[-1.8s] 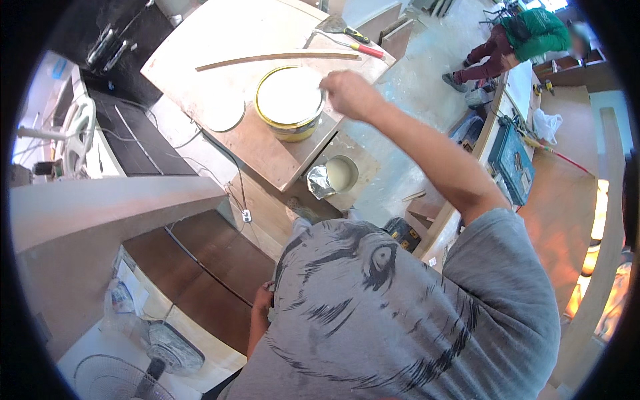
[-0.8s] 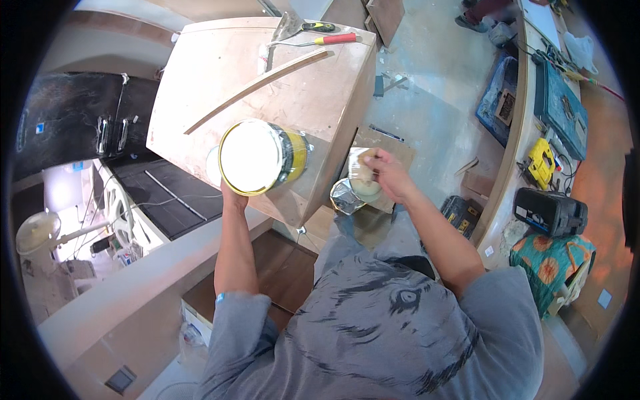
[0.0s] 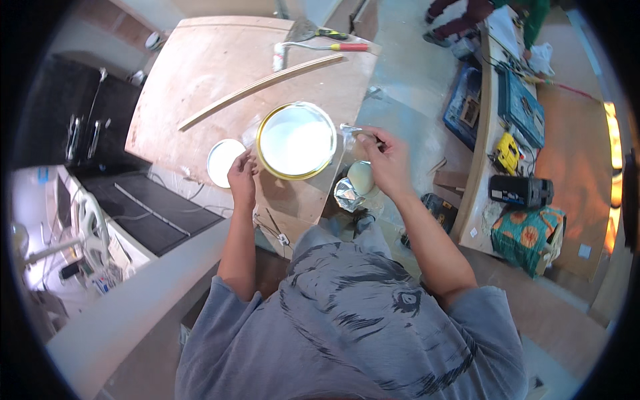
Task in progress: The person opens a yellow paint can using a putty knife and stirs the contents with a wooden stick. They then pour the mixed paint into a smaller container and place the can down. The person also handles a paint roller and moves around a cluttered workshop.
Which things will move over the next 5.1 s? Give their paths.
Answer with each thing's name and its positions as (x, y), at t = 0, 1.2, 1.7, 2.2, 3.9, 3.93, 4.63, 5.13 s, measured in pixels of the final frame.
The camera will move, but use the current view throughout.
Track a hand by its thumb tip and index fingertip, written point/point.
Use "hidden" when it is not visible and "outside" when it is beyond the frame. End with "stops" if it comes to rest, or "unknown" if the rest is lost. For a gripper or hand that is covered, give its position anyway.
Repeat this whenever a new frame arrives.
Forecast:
round gold paint can lid: (227, 163) (229, 164) (216, 188) (282, 136) (298, 141) stops
small paint-smeared wooden scraper: (351, 135) (455, 187) (460, 191) (445, 182) (475, 194) (475, 196) (482, 226) (445, 285)
left hand: (249, 161)/(250, 154) (233, 184)/(232, 192) (216, 209)/(216, 208) (256, 169)/(265, 159) (263, 118)/(231, 105) (262, 113)/(229, 101) (291, 79)/(278, 55) (282, 63)/(273, 36)
right hand: (360, 143)/(352, 134) (464, 197)/(461, 182) (471, 204)/(467, 188) (455, 195)/(451, 179) (478, 203)/(479, 192) (479, 202)/(480, 192) (492, 258)/(496, 248) (446, 290)/(446, 285)

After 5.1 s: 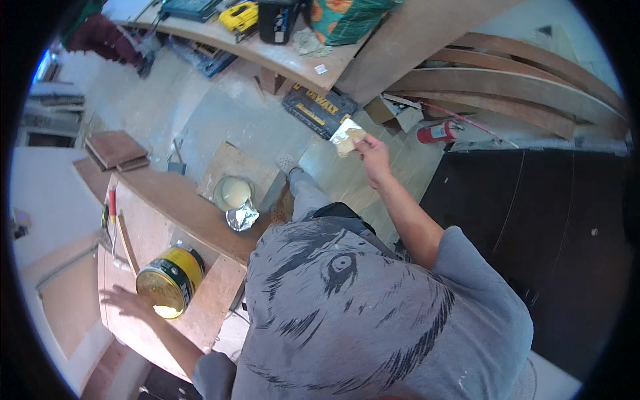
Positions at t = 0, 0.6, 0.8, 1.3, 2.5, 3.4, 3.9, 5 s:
small paint-smeared wooden scraper: (348, 137) (344, 137) (377, 139) (404, 131) hidden hidden hidden hidden
left hand: (119, 282)/(103, 287) (125, 275)/(116, 280) (126, 281)/(117, 285) (189, 243)/(192, 254) (218, 326)/(218, 329) (161, 298)/(165, 300) (174, 302)/(173, 300) (158, 309)/(161, 292)
right hand: (355, 139)/(350, 134) (353, 140)/(351, 133) (384, 141)/(383, 136) (411, 135)/(415, 133) (265, 120)/(273, 123) (136, 321)/(141, 309) (143, 327)/(148, 317) (184, 261)/(191, 256)

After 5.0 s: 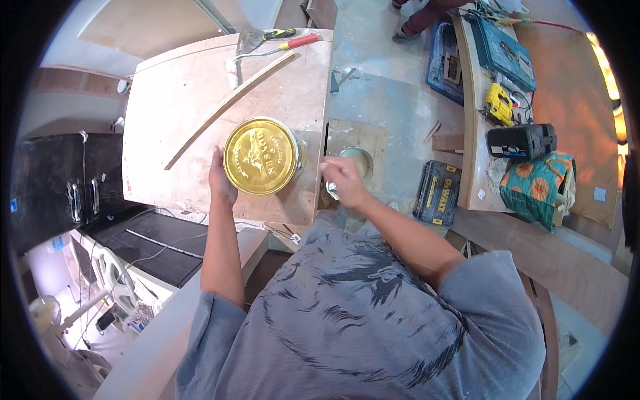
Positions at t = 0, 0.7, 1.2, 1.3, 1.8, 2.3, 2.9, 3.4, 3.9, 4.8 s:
yellow paint can: (265, 156) (280, 204) (297, 201) (307, 199) (401, 151) (439, 84) outside outside outside outside
round gold paint can lid: (260, 157) (276, 209) (294, 205) (306, 204) (424, 154) (462, 71) outside outside outside hidden
left hand: (214, 148)/(234, 141) (248, 205)/(261, 190) (264, 194)/(276, 179) (272, 191)/(284, 176) (370, 135)/(379, 124) (412, 57)/(420, 55) outside outside outside outside
right hand: (315, 176)/(320, 180) (322, 187)/(317, 179) (326, 170)/(310, 179) (336, 166)/(319, 176) (424, 119)/(407, 127) (454, 66)/(440, 68) outside outside outside outside

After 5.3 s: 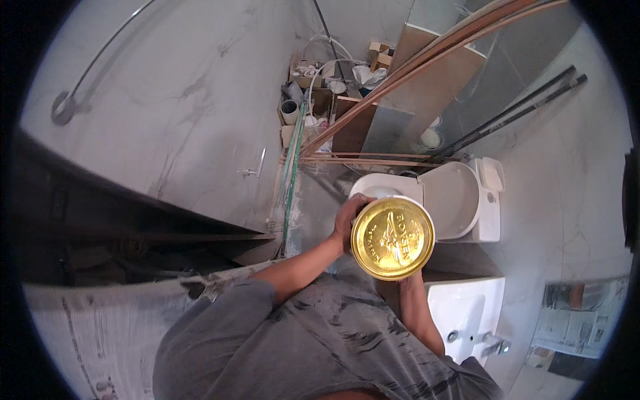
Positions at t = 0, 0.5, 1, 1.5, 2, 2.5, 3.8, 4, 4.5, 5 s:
yellow paint can: (392, 238) (338, 144) (298, 96) (343, 79) (365, 111) (363, 119) (355, 104) (355, 104) (355, 104) hidden
round gold paint can lid: (392, 238) (340, 132) (293, 90) (341, 70) (361, 103) (360, 111) (358, 106) (358, 106) (358, 106) hidden
left hand: (368, 206)/(377, 201) (308, 111)/(318, 111) (282, 77)/(294, 79) (328, 56)/(337, 58) (350, 94)/(357, 97) (349, 106)/(357, 107) (331, 87)/(341, 88) (321, 90)/(328, 91) (365, 118)/(377, 126) (405, 220)/(399, 218)
right hand: (416, 232)/(402, 226) (369, 118)/(350, 121) (328, 78)/(323, 86) (363, 67)/(355, 72) (379, 99)/(373, 103) (375, 107)/(371, 111) (360, 87)/(358, 89) (327, 71)/(329, 75) (388, 168)/(391, 170) (394, 254)/(396, 248)

